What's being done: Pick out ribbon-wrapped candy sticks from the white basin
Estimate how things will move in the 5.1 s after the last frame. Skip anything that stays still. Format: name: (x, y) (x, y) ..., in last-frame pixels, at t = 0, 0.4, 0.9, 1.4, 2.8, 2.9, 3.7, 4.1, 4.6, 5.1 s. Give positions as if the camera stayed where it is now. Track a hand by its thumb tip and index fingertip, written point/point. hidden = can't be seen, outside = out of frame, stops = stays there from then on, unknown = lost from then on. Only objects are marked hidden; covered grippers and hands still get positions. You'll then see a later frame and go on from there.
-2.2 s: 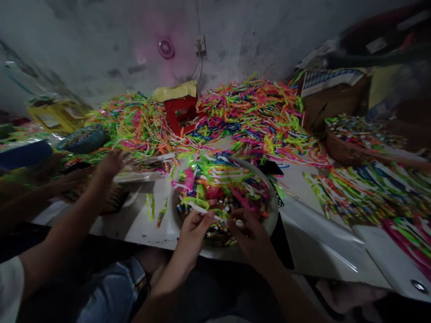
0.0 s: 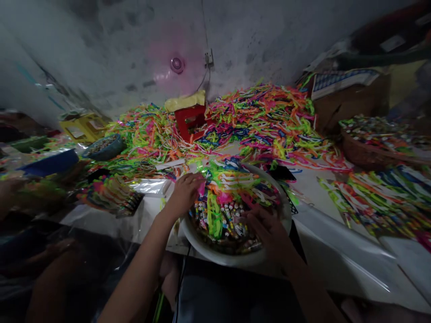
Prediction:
pink and white ribbon candy stick: (200, 187) (195, 185) (246, 224) (205, 208) (210, 221) (195, 216) (182, 210) (176, 207) stops
pink and white ribbon candy stick: hidden hidden hidden hidden hidden hidden hidden (174, 210) (219, 212) (213, 208)
left hand: (194, 191)/(205, 182) (185, 181)/(188, 175) (235, 241)/(235, 232) (217, 208)/(213, 204) (222, 223)/(216, 231) (205, 216)/(198, 215) (191, 193)/(188, 200) (172, 212)/(171, 215) (213, 225)/(215, 217) (219, 210)/(216, 206)
right hand: (247, 216)/(244, 219) (249, 219)/(245, 215) (250, 222)/(252, 225) (238, 229)/(235, 228) (232, 235)/(231, 239) (224, 241)/(224, 240) (219, 245)/(217, 243) (225, 227)/(220, 212) (236, 207)/(234, 203) (246, 219)/(241, 219)

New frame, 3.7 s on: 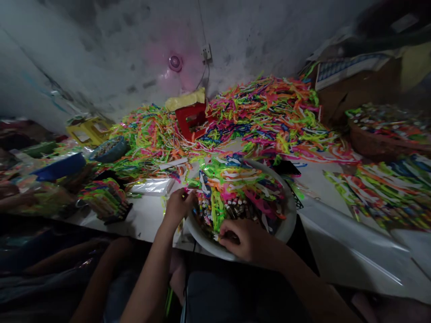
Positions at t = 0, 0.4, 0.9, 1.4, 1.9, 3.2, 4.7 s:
pink and white ribbon candy stick: hidden (177, 208) (222, 208) (216, 204) (215, 207) (160, 201) hidden
blue and white ribbon candy stick: hidden hidden (197, 178) (197, 178) (197, 178) (197, 178) (206, 201)
left hand: (194, 191)/(191, 198) (175, 209)/(175, 213) (216, 221)/(218, 213) (222, 206)/(219, 203) (221, 208)/(217, 204) (165, 207)/(159, 200) (202, 209)/(199, 199)
right hand: (223, 241)/(221, 239) (228, 223)/(223, 208) (239, 203)/(237, 199) (249, 214)/(244, 214) (238, 226)/(236, 223) (242, 228)/(239, 221) (263, 306)/(246, 304)

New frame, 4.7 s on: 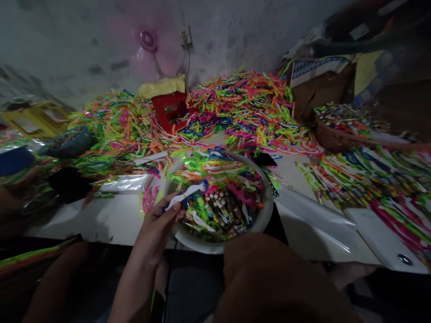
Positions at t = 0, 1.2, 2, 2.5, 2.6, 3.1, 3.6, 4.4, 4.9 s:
blue and white ribbon candy stick: (185, 195) (217, 210) (193, 207) (193, 207) (194, 208) (195, 209) (188, 213) (148, 210) (128, 209)
left hand: (181, 204)/(179, 193) (215, 214)/(209, 217) (208, 205)/(203, 201) (207, 205)/(205, 199) (208, 205)/(205, 199) (209, 206)/(205, 198) (207, 210)/(206, 213) (161, 203)/(160, 193) (195, 208)/(193, 199)
right hand: (242, 304)/(224, 302) (236, 210)/(247, 204) (225, 223)/(220, 219) (225, 222)/(221, 218) (225, 222)/(222, 218) (223, 225)/(225, 225) (217, 222)/(214, 221) (213, 210)/(216, 212) (216, 214)/(218, 212)

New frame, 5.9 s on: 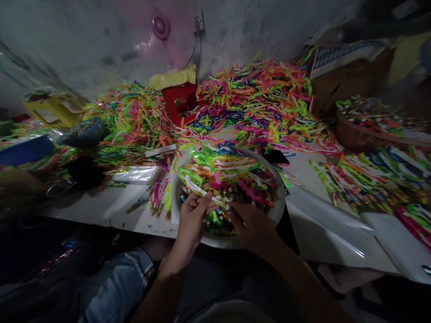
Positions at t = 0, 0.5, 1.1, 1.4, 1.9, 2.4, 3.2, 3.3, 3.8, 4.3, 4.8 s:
yellow and white ribbon candy stick: (205, 194) (205, 194) (206, 196) (208, 196) (209, 201) (133, 186) hidden hidden hidden hidden hidden
green and white ribbon candy stick: hidden hidden hidden hidden hidden hidden (207, 212) (202, 211) (207, 212) (208, 201) (204, 200)
left hand: (212, 193)/(211, 192) (215, 195)/(212, 194) (213, 196)/(210, 199) (215, 198)/(211, 201) (217, 205)/(210, 215) (140, 189)/(140, 182) (192, 205)/(204, 203) (184, 203)/(195, 200) (200, 208)/(212, 195) (206, 203)/(200, 188) (210, 199)/(204, 192)
right hand: (230, 212)/(225, 208) (231, 209)/(228, 206) (230, 212)/(226, 211) (231, 211)/(227, 212) (229, 215)/(232, 220) (221, 213)/(223, 208) (220, 212)/(214, 205) (222, 213)/(216, 205) (215, 228)/(222, 226) (222, 207)/(225, 208) (230, 216)/(230, 219)

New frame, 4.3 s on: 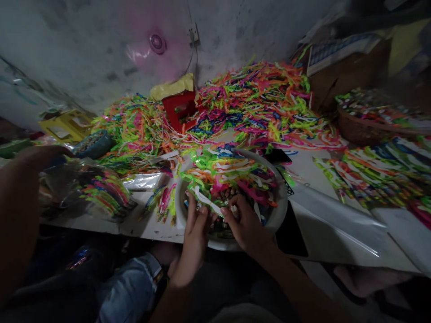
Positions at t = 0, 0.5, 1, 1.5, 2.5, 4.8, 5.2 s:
green and white ribbon candy stick: (209, 204) (206, 203) (207, 205) (209, 206) (146, 195) hidden hidden
green and white ribbon candy stick: hidden hidden hidden hidden hidden (188, 196) (201, 197)
left hand: (207, 206)/(202, 191) (211, 202)/(206, 196) (212, 204)/(204, 195) (212, 204)/(206, 194) (153, 203)/(140, 193) (190, 201)/(193, 197) (206, 198)/(205, 200)
right hand: (224, 210)/(227, 210) (232, 218)/(233, 221) (226, 225)/(227, 225) (225, 223)/(228, 222) (218, 227)/(216, 219) unknown

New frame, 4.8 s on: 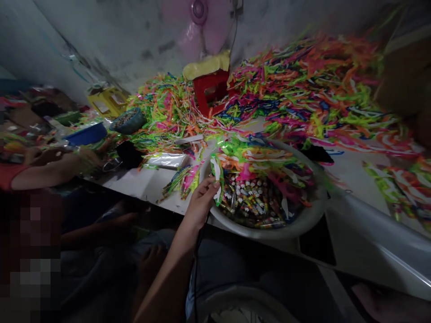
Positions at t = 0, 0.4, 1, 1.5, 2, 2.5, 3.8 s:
green and white ribbon candy stick: (217, 179) (232, 182) (252, 192) (252, 197) (230, 190) (229, 188) (233, 190)
left hand: (219, 184)/(221, 181) (237, 184)/(234, 186) (253, 197)/(252, 192) (250, 197)/(245, 183) (232, 179)/(234, 176) (237, 187)/(233, 177) (242, 192)/(233, 200)

